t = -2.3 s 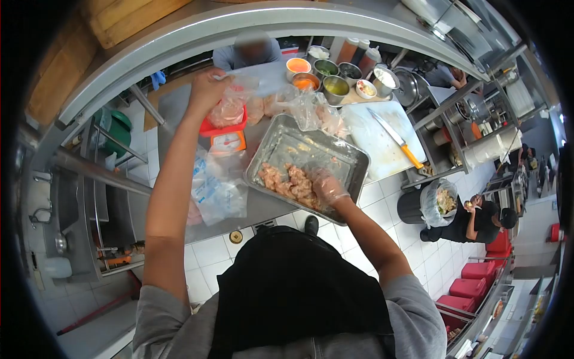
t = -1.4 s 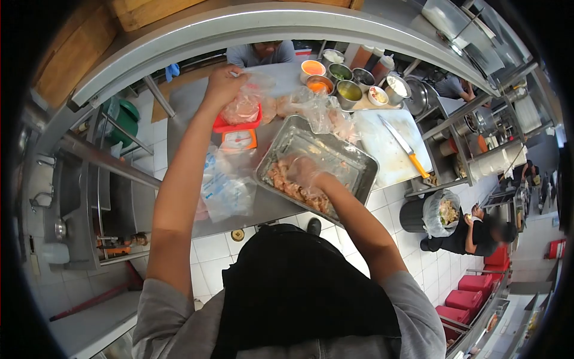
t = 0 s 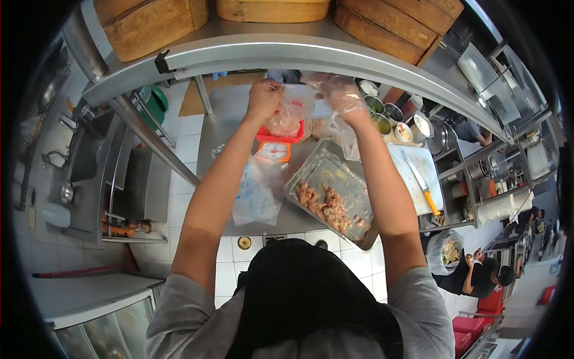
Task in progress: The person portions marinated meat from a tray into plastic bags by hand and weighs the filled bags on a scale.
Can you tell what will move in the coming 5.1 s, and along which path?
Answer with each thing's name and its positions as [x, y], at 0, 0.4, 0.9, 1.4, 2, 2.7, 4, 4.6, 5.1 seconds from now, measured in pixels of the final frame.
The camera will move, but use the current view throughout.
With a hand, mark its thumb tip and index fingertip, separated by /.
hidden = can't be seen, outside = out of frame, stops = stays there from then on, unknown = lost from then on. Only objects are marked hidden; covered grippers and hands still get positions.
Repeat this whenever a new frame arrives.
clear plastic portion bag: [285, 117] [288, 119] [304, 100] [398, 129] [374, 155] stops
clear plastic portion bag: hidden hidden hidden hidden [285, 181] [276, 194] [366, 179] [364, 200] [395, 195]
left hand: [283, 88]/[283, 90] [300, 89]/[292, 89] [318, 65]/[315, 70] [413, 105]/[411, 110] [283, 168]/[283, 160] [260, 188]/[268, 182] [338, 192]/[334, 187] [336, 205]/[333, 180] [385, 190]/[378, 189]
right hand: [323, 93]/[314, 83] [366, 148]/[361, 135] [343, 208]/[346, 199] [369, 222]/[370, 213] [365, 210]/[363, 204] [356, 205]/[354, 196] [389, 181]/[365, 174] [383, 202]/[383, 189] [402, 205]/[406, 194]

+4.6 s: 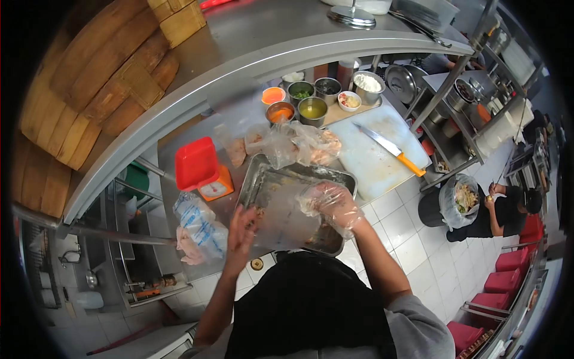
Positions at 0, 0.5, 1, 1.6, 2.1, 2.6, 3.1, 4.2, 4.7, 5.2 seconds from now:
clear plastic portion bag: [287, 215] [313, 200] [292, 196] [289, 200] [291, 199] [276, 207] [263, 205] [241, 247] [265, 246] [247, 223]
handful of marinated meat: [292, 228] [292, 228] [292, 228] [292, 228] [292, 228] [292, 228] [292, 228] [288, 223] [295, 236] [313, 214]
left hand: [255, 233]/[246, 209] [294, 202]/[292, 201] [276, 194]/[274, 201] [269, 195]/[267, 209] [288, 207]/[284, 204] [258, 207]/[260, 202] [241, 206]/[236, 204] [246, 249]/[247, 250] [266, 232]/[274, 236] [242, 217]/[244, 217]
right hand: [314, 207]/[312, 192] [328, 208]/[329, 192] [335, 184]/[338, 173] [323, 203]/[322, 197] [300, 207]/[301, 197] [293, 212]/[299, 204] [285, 217]/[288, 207] [287, 213]/[280, 194] [280, 236]/[277, 232] [308, 192]/[298, 201]

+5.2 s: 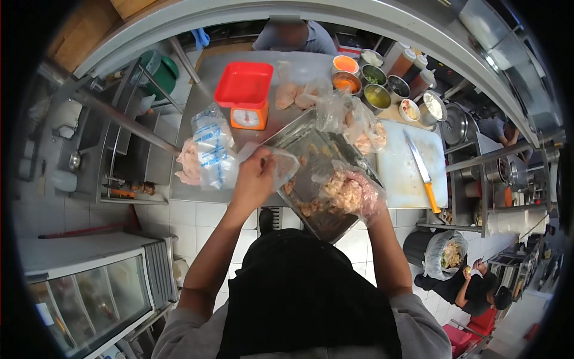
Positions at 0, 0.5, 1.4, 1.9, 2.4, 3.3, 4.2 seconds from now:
clear plastic portion bag: [274, 166] [308, 168] [319, 165] [264, 111] [240, 66] [258, 83] [246, 83]
handful of marinated meat: [343, 191] [336, 191] [325, 169] [264, 127] [236, 81] [247, 91] hidden
left hand: [273, 158]/[273, 159] [322, 171]/[325, 175] [311, 148]/[313, 151] [246, 65]/[254, 69] [230, 30]/[226, 35] [255, 66]/[250, 55] [230, 69]/[230, 68]
right hand: [349, 169]/[333, 171] [340, 179]/[331, 177] [325, 163]/[327, 148] [317, 182]/[311, 161] [281, 170]/[279, 160] [300, 170]/[300, 165] [239, 85]/[238, 78]

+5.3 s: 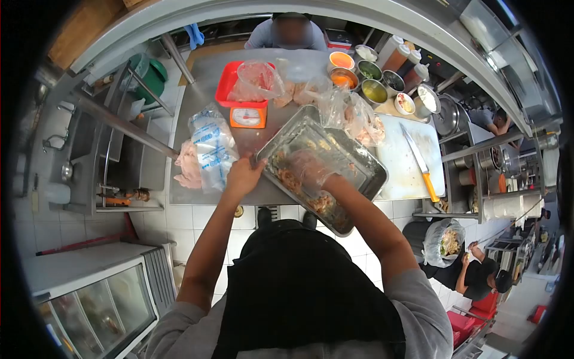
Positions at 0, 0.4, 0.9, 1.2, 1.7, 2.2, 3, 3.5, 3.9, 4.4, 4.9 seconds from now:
clear plastic portion bag: [256, 83] [256, 83] [256, 83] [256, 83] [256, 83] [256, 83] [259, 84] [243, 70] [196, 57] [206, 95] hidden
handful of marinated meat: [248, 91] [248, 91] [248, 91] [248, 91] [248, 91] [248, 91] [246, 84] [244, 79] [198, 62] [207, 102] hidden
left hand: [262, 160]/[253, 159] [259, 158]/[256, 157] [257, 156]/[254, 160] [258, 155]/[255, 159] [254, 157]/[248, 163] [248, 140]/[246, 148] [243, 80]/[244, 82] [237, 52]/[239, 57] [173, 24]/[179, 25] [201, 81]/[204, 82] [266, 163]/[257, 163]
right hand: [297, 169]/[290, 157] [326, 198]/[318, 188] [342, 195]/[339, 189] [342, 192]/[343, 186] [397, 151]/[383, 140] [348, 142]/[342, 136] [285, 76]/[282, 61] [345, 185]/[348, 167] [313, 166]/[309, 154] [330, 171]/[329, 158] [318, 205]/[312, 195]

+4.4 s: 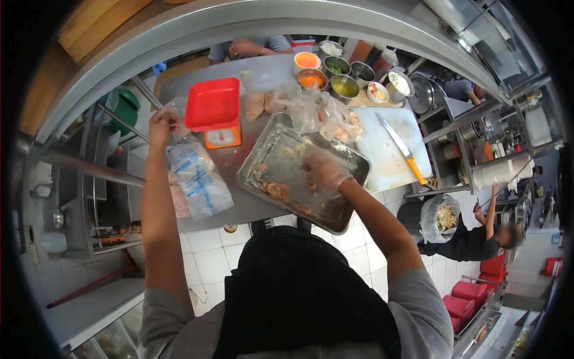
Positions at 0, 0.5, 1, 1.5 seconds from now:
left hand: [170, 109]/[173, 109] [248, 181]/[239, 182] [254, 177]/[252, 183] [290, 121]/[289, 125]
right hand: [312, 176]/[309, 164] [307, 212]/[299, 203] [297, 213]/[294, 210] [338, 155]/[326, 143]

